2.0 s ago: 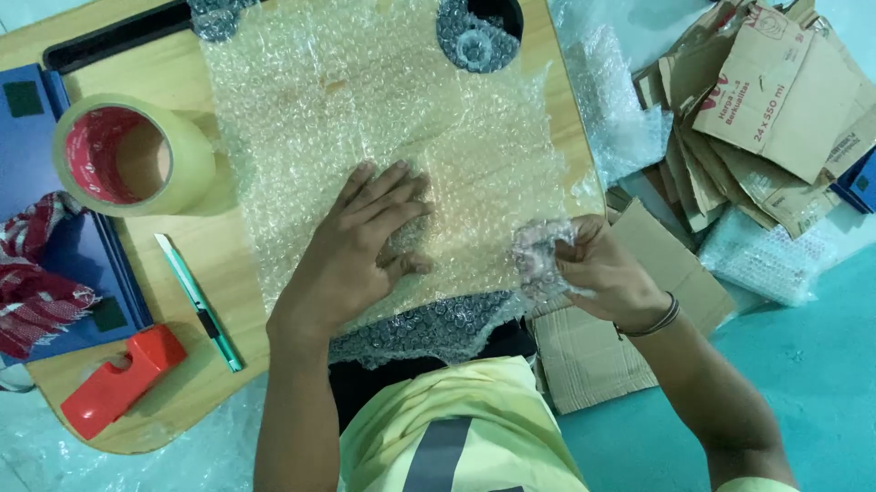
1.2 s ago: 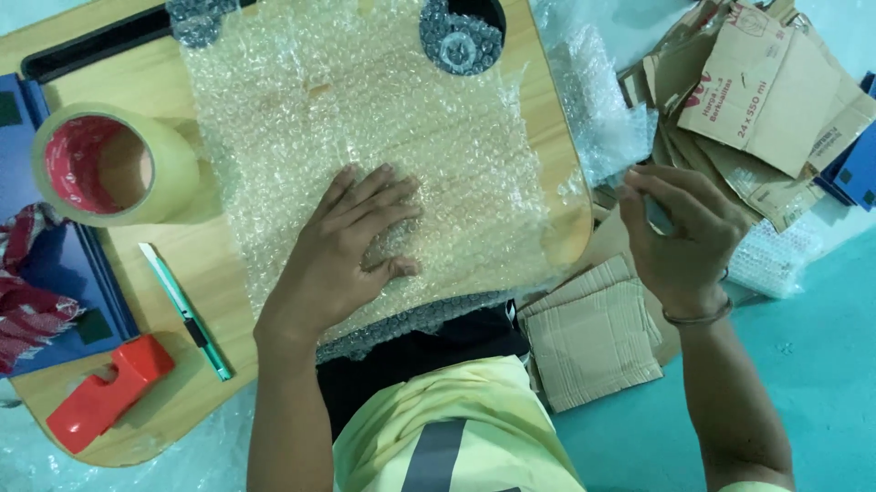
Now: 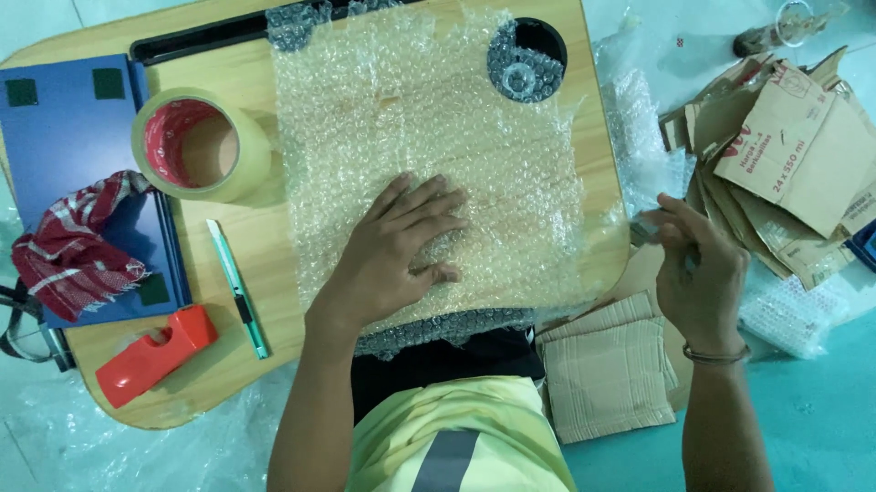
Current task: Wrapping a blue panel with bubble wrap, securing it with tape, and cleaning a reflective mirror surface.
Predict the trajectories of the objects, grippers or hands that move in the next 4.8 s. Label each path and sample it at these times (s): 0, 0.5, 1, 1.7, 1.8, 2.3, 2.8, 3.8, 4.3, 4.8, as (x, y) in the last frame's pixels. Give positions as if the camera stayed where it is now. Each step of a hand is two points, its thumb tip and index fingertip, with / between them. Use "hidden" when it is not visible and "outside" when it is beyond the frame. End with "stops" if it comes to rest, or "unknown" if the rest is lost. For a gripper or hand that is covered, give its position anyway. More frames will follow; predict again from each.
clear bubble wrap sheet: (431, 164) (422, 163) (424, 156) (406, 164) (406, 165) (413, 167) (420, 172) (415, 176) (440, 168) (425, 178)
left hand: (457, 274)/(465, 226) (402, 209)/(446, 199) (405, 229)/(416, 200) (380, 211)/(374, 180) (381, 213)/(378, 183) (377, 216)/(383, 185) (386, 212)/(388, 183) (386, 212)/(385, 182) (391, 215)/(387, 181) (270, 187)/(262, 150)
right hand: (670, 231)/(666, 197) (623, 208)/(651, 160) (362, 35)/outside (352, 58)/(340, 15) (354, 55)/(341, 9) (362, 1)/outside (512, 41)/outside (495, 133)/(476, 107) (303, 116)/(276, 107) (296, 124)/(289, 119)

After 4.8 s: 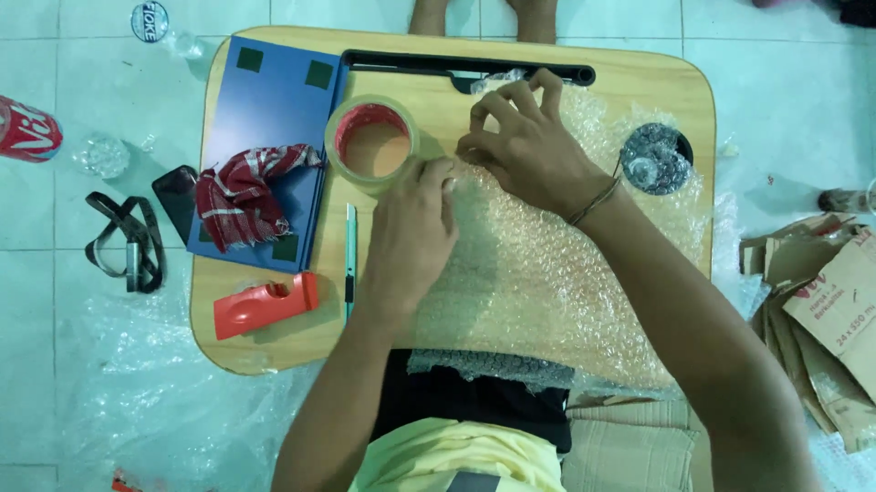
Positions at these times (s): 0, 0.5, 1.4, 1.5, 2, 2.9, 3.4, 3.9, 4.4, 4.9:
clear bubble wrap sheet: (554, 235) (550, 244) (561, 251) (559, 264) (591, 233) (591, 233) (562, 224) (561, 220) (561, 224) (561, 206)
left hand: (443, 198)/(452, 168) (449, 183)/(446, 176) (443, 173)/(448, 174) (454, 180)/(456, 180) (640, 291)/(645, 286) (630, 294)/(635, 272) (575, 323)/(573, 280) (571, 315)/(574, 275) (560, 290)/(570, 254) (560, 282)/(568, 241)
right hand: (472, 154)/(469, 149) (489, 165)/(483, 157) (487, 171)/(496, 141) (511, 161)/(501, 131) (623, 301)/(631, 259) (749, 350)/(756, 357) (726, 329)/(728, 326) (731, 347)/(726, 342) (677, 373)/(689, 358) (699, 359)/(717, 336)

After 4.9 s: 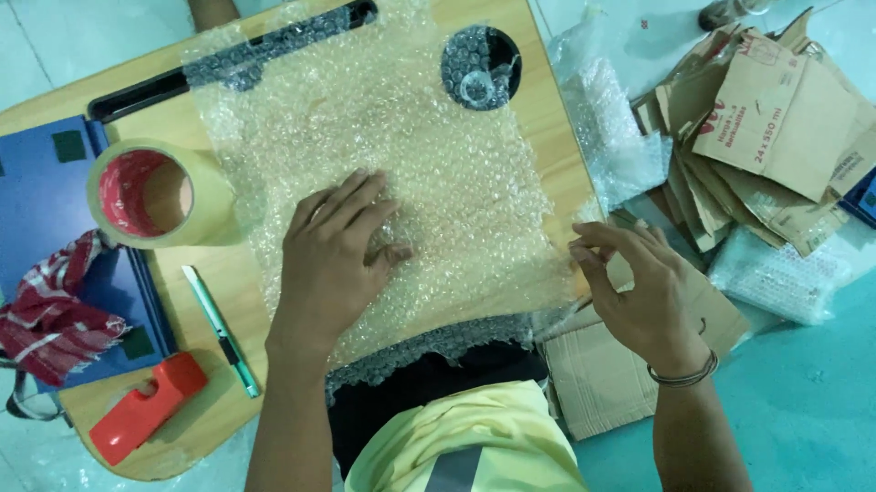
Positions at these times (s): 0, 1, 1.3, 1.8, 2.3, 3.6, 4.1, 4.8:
clear bubble wrap sheet: (386, 167) (397, 197) (396, 201) (395, 202) (393, 202) (393, 204) (392, 202) (390, 181)
left hand: (408, 249)/(396, 205) (396, 248)/(371, 217) (439, 350)/(433, 335) (429, 339)/(431, 334) (436, 351)/(436, 352) (443, 338)/(430, 334) (432, 339)/(423, 335) (430, 338)/(416, 318)
right hand: (576, 256)/(579, 228) (468, 324)/(459, 313) (460, 322)/(457, 313) (449, 328)/(442, 326) (443, 322)/(441, 322) stops

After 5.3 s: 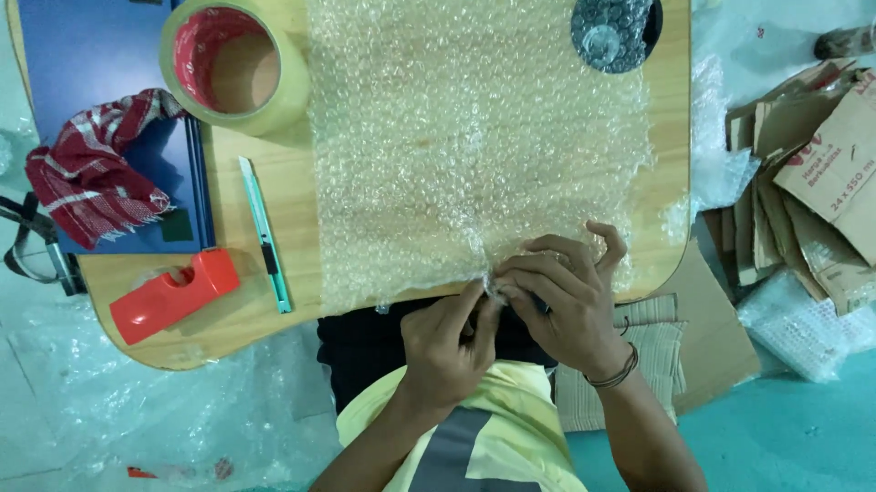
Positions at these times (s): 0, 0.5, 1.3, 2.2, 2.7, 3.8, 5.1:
clear bubble wrap sheet: (476, 130) (469, 132) (473, 134) (476, 137) (474, 141) (484, 148) (485, 147)
left hand: (490, 298)/(483, 278) (486, 289)/(482, 279) (498, 299)/(489, 280) (482, 297)/(486, 289) (502, 311)/(495, 276) (485, 276)/(487, 280) (492, 303)/(479, 270)

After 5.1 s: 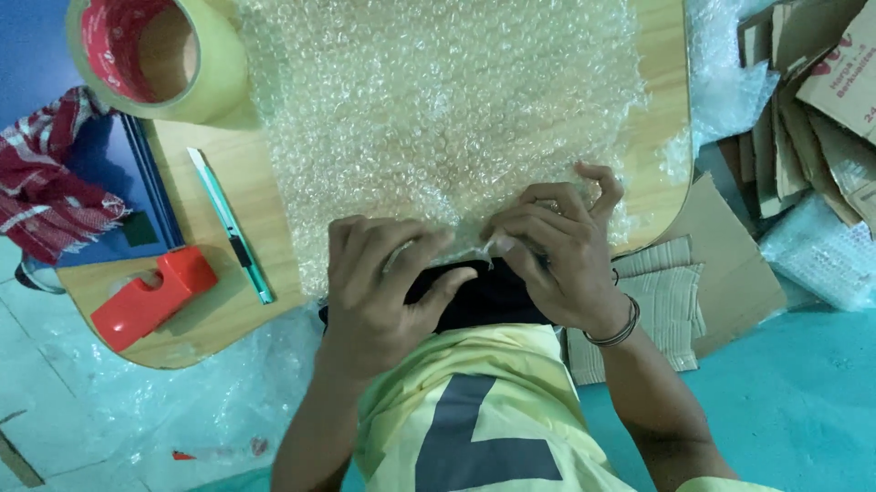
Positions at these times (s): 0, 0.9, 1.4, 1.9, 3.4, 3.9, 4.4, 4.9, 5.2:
clear bubble wrap sheet: (445, 89) (436, 92) (434, 89) (432, 88) (429, 90) (423, 94) stops
left hand: (472, 267)/(450, 234) (450, 252)/(451, 240) (452, 242)/(453, 232) (454, 243)/(456, 238) (448, 246)/(454, 233) (452, 225)/(460, 228) (451, 223)/(457, 230) (456, 223)/(458, 226) (447, 216)/(453, 223)
right hand: (494, 240)/(488, 241) (480, 252)/(483, 217) (484, 242)/(488, 244) (496, 251)/(477, 249) (473, 228)/(475, 234) (457, 221)/(459, 218) (474, 205)/(476, 206) (449, 218)/(452, 217) (464, 219)/(467, 219)

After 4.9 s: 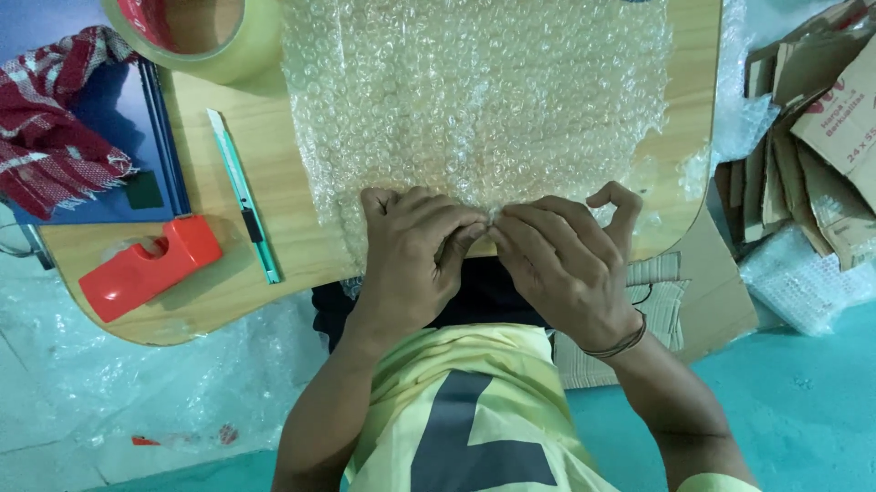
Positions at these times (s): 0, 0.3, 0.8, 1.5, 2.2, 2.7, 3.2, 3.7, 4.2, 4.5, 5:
left hand: (492, 219)/(491, 223) (486, 210)/(487, 219) (491, 219)/(493, 223) (478, 239)/(487, 228) (481, 233)/(489, 222) (479, 239)/(492, 223) (482, 238)/(490, 222) (512, 249)/(500, 220) (491, 240)/(500, 224) (487, 235)/(501, 221) (483, 231)/(496, 214)
right hand: (490, 213)/(492, 212) (500, 216)/(504, 217) (504, 223)/(501, 220) (506, 226)/(502, 225) (493, 230)/(497, 221) (502, 238)/(510, 236) (509, 234)/(512, 230) (512, 235)/(515, 227) (513, 234)/(511, 227) (512, 231)/(512, 231) (520, 233)/(518, 231)

